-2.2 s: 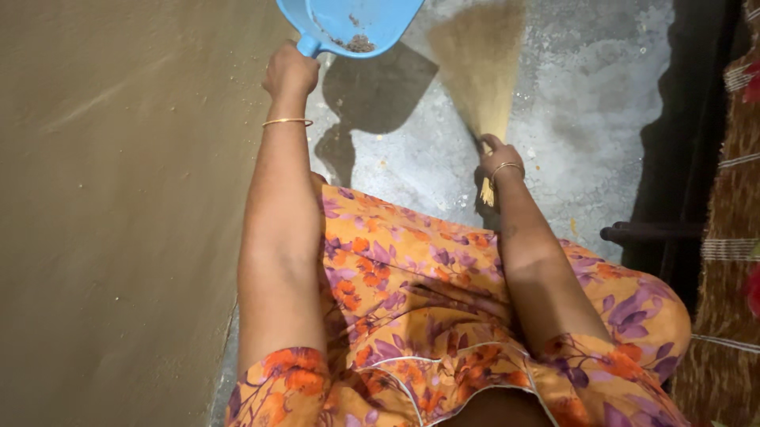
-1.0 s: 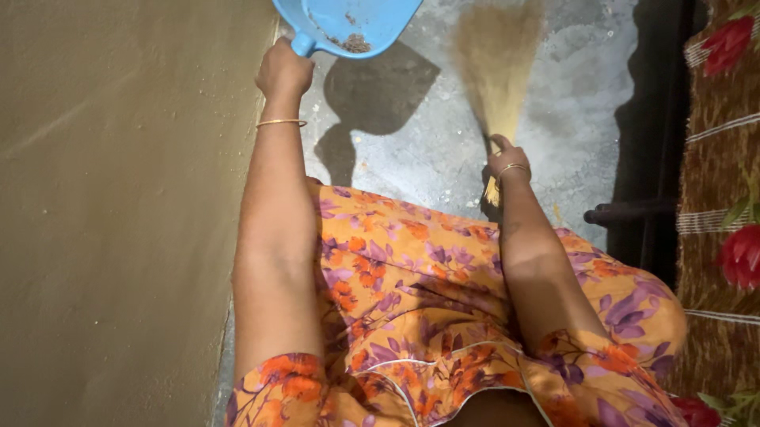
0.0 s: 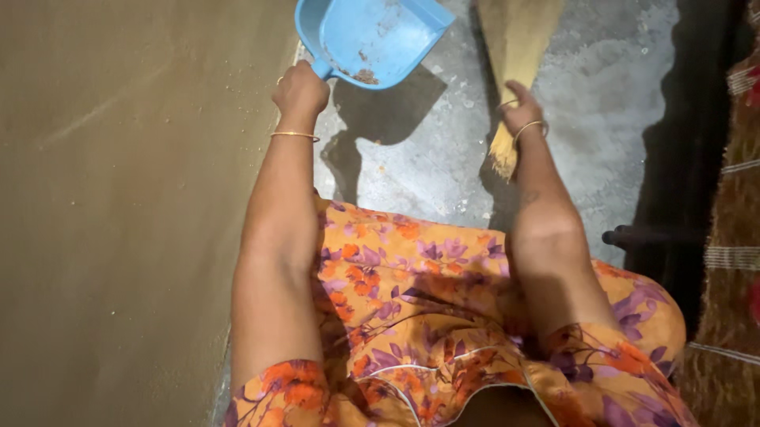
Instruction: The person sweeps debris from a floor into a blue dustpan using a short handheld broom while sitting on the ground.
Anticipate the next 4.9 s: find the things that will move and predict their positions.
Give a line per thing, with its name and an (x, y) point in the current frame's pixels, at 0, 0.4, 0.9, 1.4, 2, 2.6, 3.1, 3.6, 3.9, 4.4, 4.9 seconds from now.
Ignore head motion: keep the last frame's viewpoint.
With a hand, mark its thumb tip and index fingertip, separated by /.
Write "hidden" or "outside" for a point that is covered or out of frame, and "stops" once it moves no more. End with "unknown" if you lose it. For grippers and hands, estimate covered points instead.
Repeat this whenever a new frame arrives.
blue plastic dustpan: (370, 31) (360, 32) (364, 32) (342, 12) (349, 18) (323, 19) (342, 16) (329, 15) (345, 10) (387, 16) (384, 18)
short straw hand broom: (517, 53) (618, 112) (493, 58) (549, 114) (423, 96) (434, 89) (369, 127) (448, 91) (463, 90) (399, 143) (496, 74)
left hand: (316, 82)/(309, 75) (310, 83)/(303, 79) (316, 80)/(307, 74) (308, 69)/(299, 66) (315, 65)/(302, 62) (296, 75)/(284, 78) (307, 71)/(300, 67) (300, 68)/(291, 71) (318, 61)/(303, 60) (347, 58)/(328, 55) (329, 72)/(321, 67)
right hand: (503, 108)/(510, 83) (580, 116)/(603, 107) (494, 115)/(494, 93) (494, 145)/(514, 130) (424, 153)/(424, 130) (445, 147)/(439, 128) (405, 168)/(392, 150) (458, 154)/(453, 133) (460, 154)/(457, 132) (443, 184)/(426, 174) (494, 138)/(494, 121)

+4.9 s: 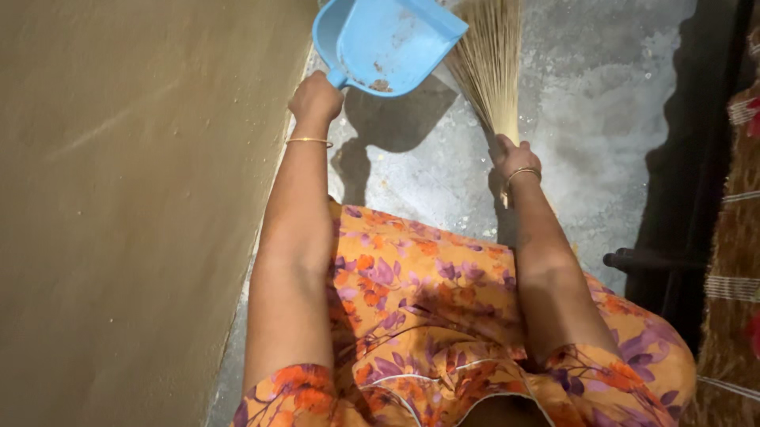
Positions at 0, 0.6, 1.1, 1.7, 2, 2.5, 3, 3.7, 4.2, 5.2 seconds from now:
blue plastic dustpan: (387, 39) (394, 38) (365, 24) (382, 44) (374, 45) (379, 50) (408, 50) (417, 61) (416, 61) (443, 42)
short straw hand broom: (496, 95) (432, 140) (557, 113) (507, 92) (616, 151) (536, 94) (447, 130) (436, 149) (448, 130) (384, 166)
left hand: (332, 89)/(325, 85) (344, 89)/(332, 86) (330, 82)/(316, 83) (332, 96)/(324, 88) (333, 99)/(320, 91) (332, 99)/(324, 92) (338, 83)/(339, 74) (340, 83)/(342, 73) (336, 87)/(342, 76) (360, 94)/(351, 64)
right hand: (493, 157)/(494, 139) (464, 193)/(451, 177) (503, 168)/(520, 149) (493, 148)/(501, 127) (572, 150)/(595, 145) (517, 143)/(526, 124) (452, 179)/(450, 158) (456, 195)/(446, 178) (450, 180)/(448, 157) (430, 209)/(413, 199)

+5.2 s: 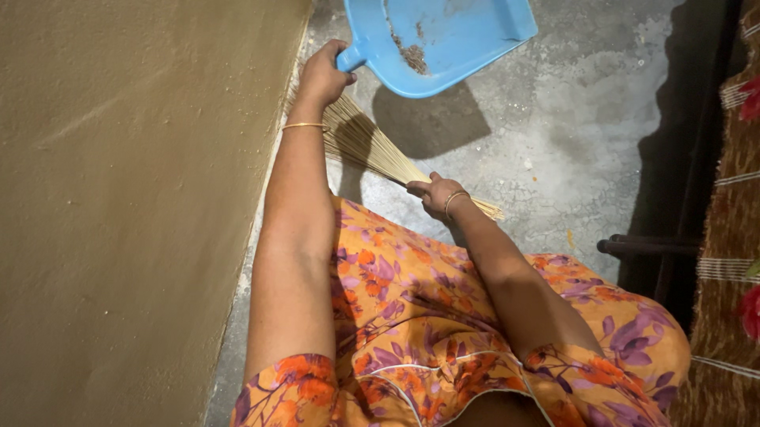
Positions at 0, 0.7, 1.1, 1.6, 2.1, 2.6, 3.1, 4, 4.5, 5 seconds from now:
blue plastic dustpan: (439, 26) (427, 30) (407, 38) (407, 41) (412, 49) (381, 31) (376, 32) (336, 23) (335, 26) (369, 33)
short straw hand broom: (380, 154) (379, 152) (425, 132) (481, 103) (385, 148) (470, 97) (374, 144) (369, 149) (463, 108) (405, 146)
left hand: (355, 79)/(346, 49) (351, 79)/(341, 53) (333, 77)/(329, 59) (330, 74)/(330, 58) (333, 73)/(336, 61) (316, 76)/(313, 63) (331, 76)/(313, 64) (320, 70)/(308, 69) (304, 73)/(293, 69) (337, 63)/(324, 52)
right hand: (427, 197)/(409, 187) (426, 197)/(410, 187) (451, 183)/(438, 166) (466, 162)/(469, 141) (423, 185)/(410, 172) (456, 154)/(458, 132) (409, 189)/(396, 175) (406, 185)/(393, 167) (469, 165)/(470, 144) (444, 192)/(433, 180)

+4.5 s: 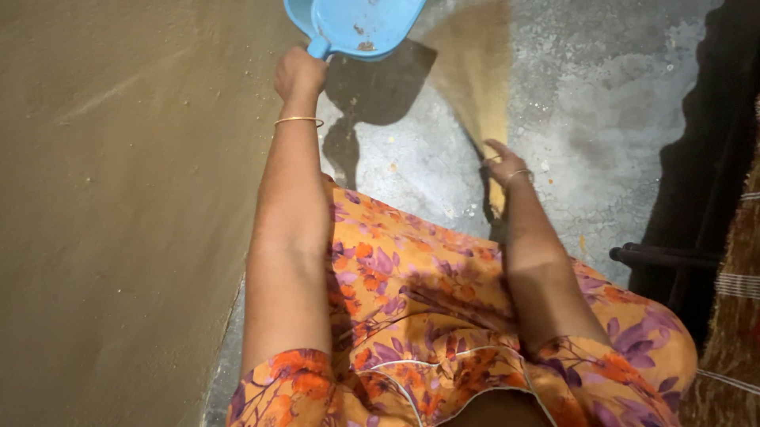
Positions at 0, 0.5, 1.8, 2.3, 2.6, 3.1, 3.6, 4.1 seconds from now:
blue plastic dustpan: (357, 13) (392, 22) (399, 3) (375, 0) (361, 1) (358, 10) (377, 39) hidden
short straw hand broom: (481, 104) (420, 140) (572, 129) (606, 141) (585, 147) (522, 110) (592, 172) (469, 137)
left hand: (323, 61)/(312, 56) (358, 52)/(344, 40) (363, 50)/(349, 37) (341, 53)/(329, 42) (331, 57)/(318, 46) (328, 57)/(313, 49) (355, 60)/(339, 43) (364, 47)/(348, 49)
right hand: (483, 163)/(486, 142) (456, 189)/(446, 176) (536, 169)/(551, 154) (557, 160)/(579, 150) (534, 165)/(559, 157) (499, 168)/(510, 149) (553, 191)/(572, 178) (472, 192)/(469, 170)

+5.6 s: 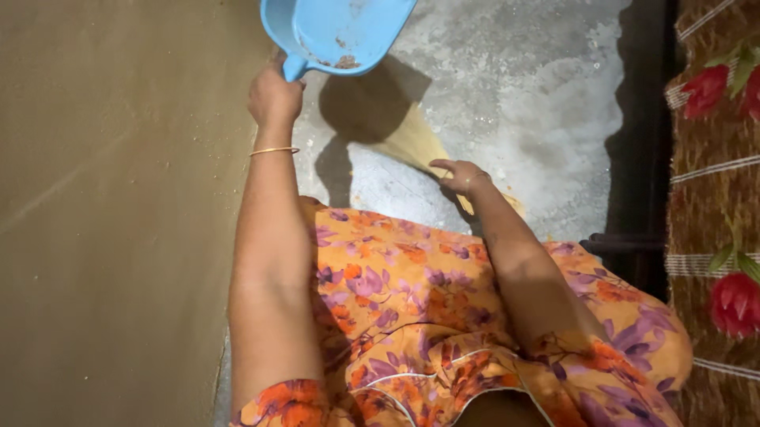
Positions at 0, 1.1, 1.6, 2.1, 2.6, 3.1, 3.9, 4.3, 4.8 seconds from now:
blue plastic dustpan: (336, 20) (347, 31) (344, 32) (343, 38) (326, 41) (331, 43) (330, 44) (344, 42) (352, 41)
short straw hand broom: (411, 140) (451, 134) (539, 131) (470, 119) (557, 156) (452, 118) (551, 162) (457, 120) (491, 123)
left hand: (303, 81)/(286, 58) (305, 88)/(289, 66) (302, 89)/(288, 64) (301, 90)/(286, 67) (287, 96)/(270, 76) (289, 95)/(275, 76) (288, 96)/(273, 76) (300, 93)/(285, 69) (307, 93)/(293, 70)
right hand: (442, 183)/(430, 165) (466, 193)/(461, 172) (505, 171)/(522, 156) (461, 170)/(469, 146) (513, 164)/(541, 158) (447, 170)/(455, 147) (505, 166)/(533, 160) (452, 172)/(458, 148) (473, 171)/(484, 148)

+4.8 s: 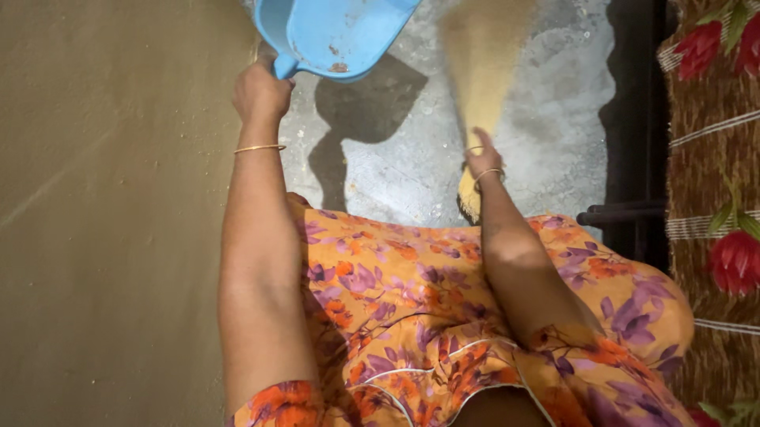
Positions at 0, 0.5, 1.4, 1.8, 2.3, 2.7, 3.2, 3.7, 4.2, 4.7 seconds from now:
blue plastic dustpan: (334, 25) (369, 17) (357, 15) (343, 7) (296, 17) (310, 17) (302, 17) (334, 15) (319, 17) (328, 14)
short straw hand broom: (482, 101) (591, 160) (483, 50) (534, 127) (430, 93) (341, 171) (430, 98) (354, 171) (419, 116) (438, 98)
left hand: (292, 83)/(275, 59) (323, 71)/(308, 53) (308, 77)/(296, 56) (298, 71)/(281, 48) (273, 73)/(254, 59) (282, 68)/(262, 53) (274, 75)/(256, 58) (301, 64)/(282, 45) (289, 70)/(270, 50) (300, 64)/(282, 44)
right hand: (467, 151)/(477, 128) (562, 145)/(590, 147) (491, 105)/(489, 79) (483, 139)/(506, 130) (430, 151)/(432, 127) (390, 200)/(368, 186) (443, 156)/(436, 134) (399, 191)/(383, 186) (447, 181)/(432, 156) (440, 153)/(442, 129)

